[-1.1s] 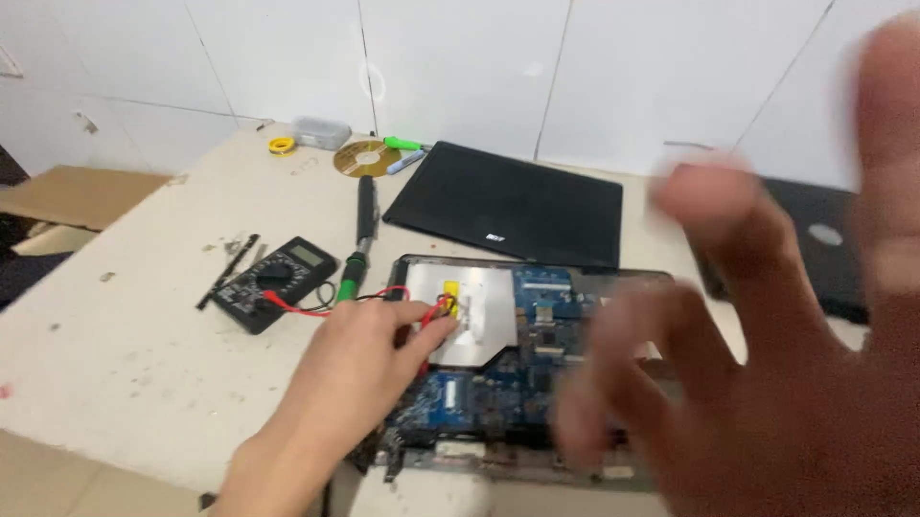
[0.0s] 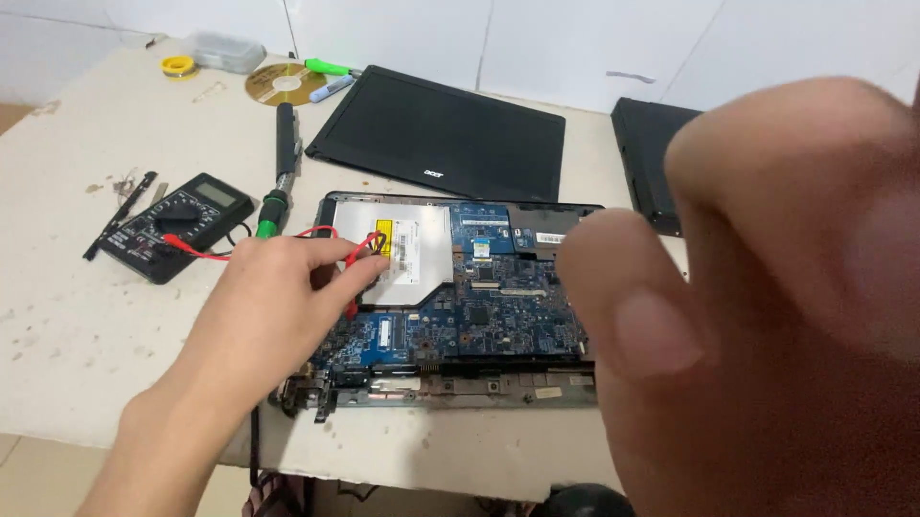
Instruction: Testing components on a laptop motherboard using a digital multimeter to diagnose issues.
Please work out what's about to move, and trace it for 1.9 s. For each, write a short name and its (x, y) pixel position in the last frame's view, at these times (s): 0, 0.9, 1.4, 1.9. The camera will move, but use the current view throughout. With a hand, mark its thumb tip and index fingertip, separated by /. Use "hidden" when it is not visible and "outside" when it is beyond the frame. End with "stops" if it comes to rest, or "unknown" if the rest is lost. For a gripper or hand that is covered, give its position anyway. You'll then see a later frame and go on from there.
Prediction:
red multimeter probe: (352, 269) (339, 267) (321, 280) (310, 286)
black multimeter probe: hidden (357, 281) (351, 296) (384, 284)
left hand: (378, 264)/(370, 280) (351, 260)/(340, 306) (359, 270)/(288, 322) (309, 249)/(295, 298)

